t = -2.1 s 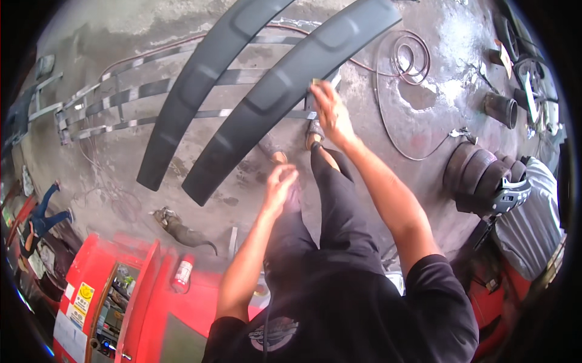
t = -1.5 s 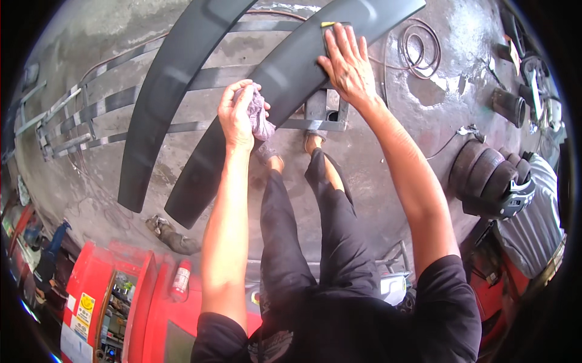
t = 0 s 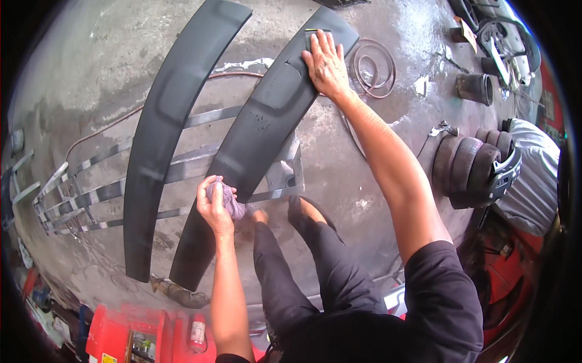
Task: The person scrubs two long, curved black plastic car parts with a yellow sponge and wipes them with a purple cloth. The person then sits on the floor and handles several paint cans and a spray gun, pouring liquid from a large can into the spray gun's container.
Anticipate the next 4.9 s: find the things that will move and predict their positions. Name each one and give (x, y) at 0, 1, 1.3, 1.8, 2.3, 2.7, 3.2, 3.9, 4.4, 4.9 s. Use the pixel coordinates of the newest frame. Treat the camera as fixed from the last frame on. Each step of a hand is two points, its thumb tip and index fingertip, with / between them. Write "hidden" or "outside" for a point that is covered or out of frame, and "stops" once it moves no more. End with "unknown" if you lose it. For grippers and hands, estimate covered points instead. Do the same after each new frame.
purple cloth: (226, 200) (229, 200) (226, 201) (232, 245) (151, 218) (151, 216) (148, 199) stops
yellow sponge with gray abrasive sheet: (316, 39) (313, 79) (267, 101) (208, 155) (156, 147) (167, 108) (161, 143) (207, 49) (199, 22) (205, 26)
left hand: (216, 185)/(213, 177) (217, 183)/(214, 176) (218, 187)/(216, 180) (221, 233)/(219, 229) (128, 202)/(129, 198) (130, 201)/(130, 197) (130, 184)/(129, 180) stops
right hand: (292, 68)/(297, 44) (300, 116)/(304, 90) (268, 142)/(257, 116) (222, 157)/(216, 143) (175, 165)/(157, 152) (171, 145)/(156, 125) (177, 152)/(159, 135) (210, 79)/(206, 53) (191, 48)/(192, 27) (206, 53)/(202, 32)

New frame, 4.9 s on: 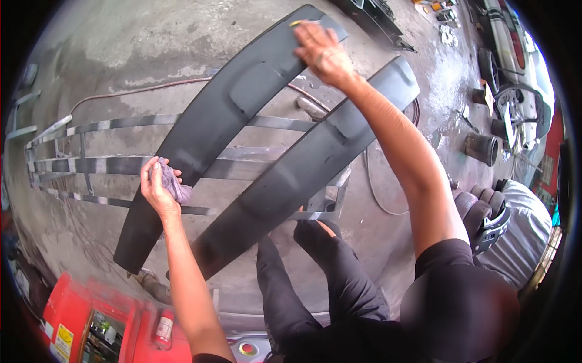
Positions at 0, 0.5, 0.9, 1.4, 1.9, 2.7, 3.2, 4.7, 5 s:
purple cloth: (174, 183) (177, 176) (175, 250) (162, 266) (156, 266) (157, 267) (156, 269) (204, 296) (202, 296)
yellow sponge with gray abrasive sheet: (303, 28) (248, 62) (223, 101) (175, 152) (157, 205) (144, 233) (134, 260) (187, 271) (183, 265)
left hand: (156, 164)/(156, 157) (160, 157)/(161, 150) (150, 239)/(156, 234) (147, 264)/(150, 256) (142, 265)/(144, 258) (140, 265)/(142, 258) (139, 265)/(140, 257) (187, 286)/(189, 277) (184, 284)/(188, 277)
right hand: (293, 55)/(296, 32) (240, 96)/(243, 70) (221, 137)/(215, 108) (188, 180)/(174, 158) (181, 221)/(159, 208) (163, 243)/(145, 235) (155, 264)/(139, 262) (209, 282)/(190, 274) (209, 279)/(189, 269)

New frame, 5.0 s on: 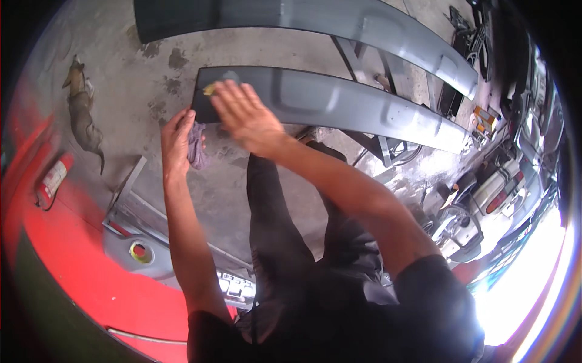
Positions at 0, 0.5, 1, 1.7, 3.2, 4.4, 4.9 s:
purple cloth: (197, 146) (190, 146) (181, 145) (174, 147) (165, 144) (148, 144) (147, 143)
yellow sponge with gray abrasive sheet: (221, 86) (291, 80) (360, 90) (376, 99) (422, 116) (451, 125) (465, 131)
left hand: (192, 111)/(194, 109) (186, 109)/(187, 110) (178, 110)/(177, 112) (171, 107)/(170, 112) (165, 104)/(163, 108) (144, 107)/(146, 114) (143, 108)/(145, 113)
right hand: (234, 128)/(226, 97) (285, 117)/(298, 84) (336, 116)/(352, 91) (358, 125)/(378, 105) (403, 124)/(421, 117) (443, 125)/(451, 122) (453, 125)/(461, 124)

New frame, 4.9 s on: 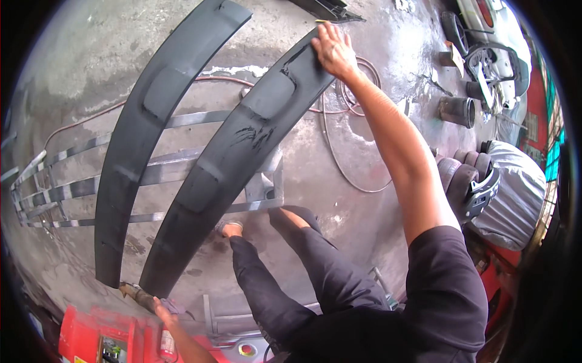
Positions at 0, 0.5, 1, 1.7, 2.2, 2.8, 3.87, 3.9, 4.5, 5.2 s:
purple cloth: (172, 308) (173, 307) (177, 306) (140, 296) (135, 284) stops
yellow sponge with gray abrasive sheet: (325, 27) (321, 72) (220, 160) (145, 133) (121, 185) (111, 221) (121, 204) (120, 216) (112, 278) (99, 197)
left hand: (153, 297)/(158, 296) (154, 297)/(160, 296) (159, 297)/(164, 296) (126, 292)/(130, 286) (120, 282)/(124, 279) stops
right hand: (306, 47)/(313, 30) (310, 90)/(323, 70) (236, 185)/(223, 159) (155, 159)/(145, 138) (141, 202)/(122, 189) (135, 233)/(117, 225) (146, 218)/(124, 213) (144, 228)/(123, 223) (127, 274)/(116, 276) (115, 215)/(101, 203)

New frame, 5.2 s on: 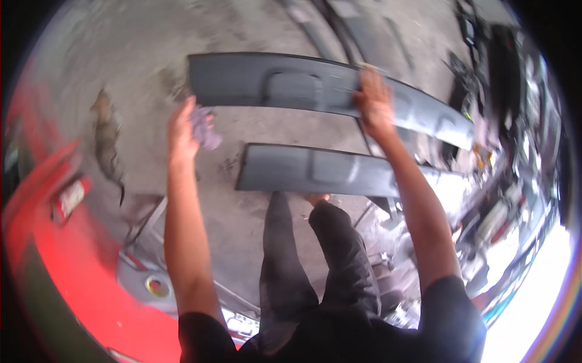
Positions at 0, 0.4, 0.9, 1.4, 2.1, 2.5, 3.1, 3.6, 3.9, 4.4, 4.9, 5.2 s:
purple cloth: (205, 128) (202, 130) (201, 131) (182, 134) (168, 132) (169, 135) (158, 138) (159, 136) (155, 137) (158, 131) stops
yellow sponge with gray abrasive sheet: (368, 72) (212, 84) (265, 63) (407, 95) (433, 112) (444, 121) (444, 116) (470, 130) (450, 134) (462, 143) (450, 122) (449, 129)
left hand: (190, 98)/(196, 102) (188, 103)/(198, 103) (188, 95)/(195, 101) (181, 95)/(183, 103) (170, 93)/(169, 104) (170, 95)/(169, 106) (160, 100)/(157, 107) (159, 97)/(160, 107) (153, 97)/(157, 107) (157, 92)/(162, 105) (156, 95)/(159, 105) (153, 94)/(157, 105)
right hand: (345, 90)/(351, 68) (231, 117)/(214, 95) (264, 94)/(262, 67) (393, 106)/(404, 93) (425, 115)/(434, 113) (432, 118)/(441, 115) (437, 122)/(445, 116) (460, 124)/(465, 124) (441, 138)/(452, 132) (451, 139)/(460, 141) (442, 131)/(452, 125) (439, 136)/(450, 129)

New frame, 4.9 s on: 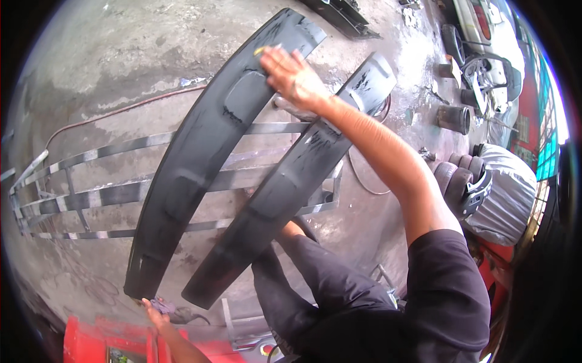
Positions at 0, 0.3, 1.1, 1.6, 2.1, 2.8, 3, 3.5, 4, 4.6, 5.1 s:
purple cloth: (162, 306) (162, 306) (164, 304) (164, 305) (165, 300) (168, 292) (173, 304) (184, 306) (182, 282) (168, 181) (222, 141)
yellow sponge with gray abrasive sheet: (266, 54) (277, 61) (269, 94) (220, 163) (181, 216) (169, 192) (153, 263) (277, 290) (286, 271) (318, 251) (326, 247)
left hand: (141, 297)/(149, 295) (140, 298)/(148, 295) (142, 295)/(149, 294) (142, 292)/(150, 293) (144, 290)/(150, 290) (147, 292)/(150, 287) (163, 307)/(154, 301) (174, 308)/(164, 299) (175, 281)/(159, 276) (167, 180)/(147, 177) (223, 153)/(211, 140)
right hand: (273, 74)/(273, 51) (279, 82)/(279, 57) (263, 128)/(262, 102) (220, 189)/(222, 161) (205, 225)/(185, 215) (181, 212)/(166, 197) (172, 268)/(162, 259) (281, 286)/(274, 279) (299, 270)/(285, 259) (328, 250)/(316, 244) (333, 247)/(321, 241)

